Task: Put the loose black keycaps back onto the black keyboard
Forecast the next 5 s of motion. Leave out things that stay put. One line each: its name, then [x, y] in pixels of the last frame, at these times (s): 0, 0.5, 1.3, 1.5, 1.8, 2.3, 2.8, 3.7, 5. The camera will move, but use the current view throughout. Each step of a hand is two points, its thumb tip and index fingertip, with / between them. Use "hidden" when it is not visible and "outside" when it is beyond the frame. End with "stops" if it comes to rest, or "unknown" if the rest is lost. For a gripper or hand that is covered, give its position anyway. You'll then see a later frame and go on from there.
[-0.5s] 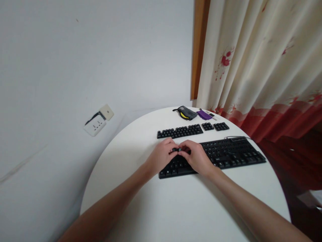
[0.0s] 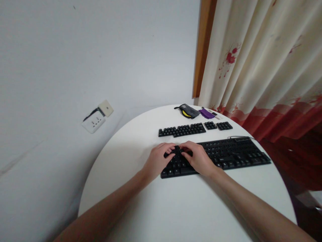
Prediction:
black keycap: [173, 151] [175, 153] [176, 160] [177, 161] [177, 161] [176, 160] [177, 162] stops
black keycap: [181, 149] [183, 149] [183, 149] [183, 149] [183, 150] [183, 149] [183, 149] [179, 160] [179, 162]
left hand: [173, 153]/[176, 146] [172, 156]/[178, 149] [175, 161]/[177, 159] [177, 162]/[180, 161] [177, 161]/[179, 161] [176, 161]/[179, 162] [176, 161]/[179, 162] [176, 161]/[180, 162] [172, 162]/[179, 165]
right hand: [183, 153]/[178, 149] [186, 151]/[181, 148] [186, 151]/[182, 149] [186, 151]/[181, 149] [185, 151]/[181, 150] [184, 151]/[181, 149] [185, 151]/[181, 148] [181, 160]/[178, 160] [188, 161]/[179, 163]

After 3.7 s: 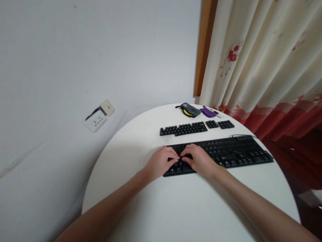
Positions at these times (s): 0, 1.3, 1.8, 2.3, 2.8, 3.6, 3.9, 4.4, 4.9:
left hand: [178, 160]/[182, 160] [174, 160]/[181, 163] [171, 158]/[181, 163] [170, 154]/[178, 157] [174, 158]/[182, 161] [169, 152]/[176, 156] [172, 157]/[180, 160] [172, 140]/[175, 138] [180, 135]/[180, 134]
right hand: [183, 159]/[180, 159] [190, 159]/[181, 161] [189, 160]/[183, 163] [190, 157]/[181, 159] [190, 157]/[182, 159] [192, 153]/[186, 155] [190, 157]/[182, 161] [193, 152]/[186, 155] [193, 150]/[187, 153]

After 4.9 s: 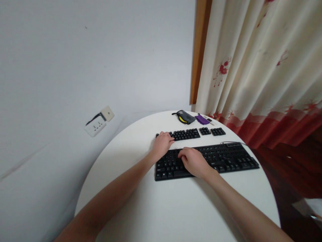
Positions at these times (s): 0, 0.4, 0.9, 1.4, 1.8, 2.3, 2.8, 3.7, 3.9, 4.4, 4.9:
black keycap: [173, 139] [171, 142] [171, 143] [176, 146] [174, 158] [178, 163] [178, 164] [179, 165] hidden hidden hidden
black keycap: [176, 139] [174, 143] [174, 143] [180, 149] [178, 156] [186, 150] [187, 150] [183, 162] stops
left hand: [174, 141]/[174, 140] [173, 144]/[174, 139] [173, 145]/[174, 141] [176, 149]/[178, 147] [176, 161]/[178, 157] [179, 164]/[180, 163] [179, 163]/[180, 164] [172, 162]/[183, 164] stops
right hand: [185, 156]/[179, 159] [185, 155]/[180, 157] [185, 155]/[179, 157] [182, 152]/[181, 148] [180, 158]/[178, 157] [186, 152]/[184, 150] [188, 152]/[185, 150] [184, 164]/[183, 163] stops

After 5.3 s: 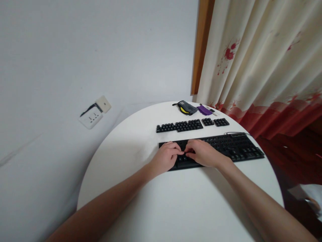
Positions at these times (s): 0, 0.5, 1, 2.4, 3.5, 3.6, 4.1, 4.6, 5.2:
black keyboard: [210, 151] [210, 151] [210, 151] [210, 151] [202, 155] stops
black keycap: [179, 130] [179, 130] [179, 130] [179, 130] [179, 130] [179, 130] [180, 130] [179, 136] [179, 137]
black keycap: [182, 130] [182, 130] [182, 130] [182, 130] [182, 130] [182, 130] [183, 130] [182, 137] [182, 137]
left hand: [176, 153]/[187, 155] [175, 152]/[185, 156] [176, 153]/[185, 156] [185, 167]/[188, 155] [175, 135]/[178, 130] [178, 133]/[181, 128] [180, 132]/[183, 130] [180, 137]/[182, 134] [179, 138]/[181, 136]
right hand: [188, 154]/[186, 155] [193, 156]/[187, 158] [193, 153]/[186, 157] [198, 139]/[192, 142] [201, 135]/[195, 138] [201, 135]/[195, 138] [202, 135]/[195, 138] [196, 138]/[190, 139] [182, 142]/[181, 142]

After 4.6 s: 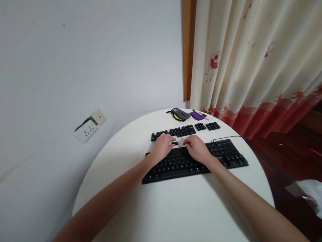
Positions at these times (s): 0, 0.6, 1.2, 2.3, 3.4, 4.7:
black keycap: [173, 143] [173, 144] [176, 162] stops
black keycap: [177, 143] [176, 144] [182, 142] [180, 151] [178, 162] [178, 162]
left hand: [174, 144]/[176, 141] [173, 145]/[175, 143] [177, 163]/[178, 161] [175, 164]/[178, 165] stops
right hand: [189, 143]/[183, 145] [176, 149]/[175, 149] [183, 144]/[182, 146] [182, 153]/[179, 152] [180, 162]/[177, 165] [180, 161]/[180, 163]

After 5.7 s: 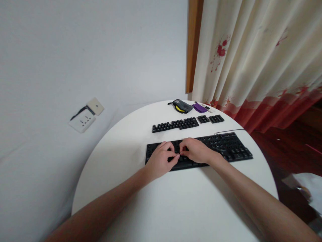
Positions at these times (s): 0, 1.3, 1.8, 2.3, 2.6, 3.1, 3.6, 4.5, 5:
black keycap: [180, 128] [180, 128] [180, 128] [183, 128] [184, 133] [183, 136] [185, 147] [187, 154] [188, 154]
black keycap: [183, 128] [183, 128] [183, 128] [183, 128] [185, 134] [184, 136] [186, 134] [188, 142] [189, 152]
left hand: [179, 156]/[178, 161] [182, 161]/[183, 158] [179, 133]/[184, 129] [183, 130]/[186, 129] [184, 134]/[188, 134] [183, 135]/[186, 136] [186, 148]/[186, 147] [187, 154]/[190, 155] [187, 155]/[190, 155]
right hand: [183, 153]/[183, 156] [186, 141]/[186, 144] [197, 131]/[196, 135] [198, 129]/[197, 133] [197, 131]/[195, 134] [186, 137]/[185, 138] [188, 136]/[186, 138] [192, 144]/[188, 142] [196, 152]/[189, 153]

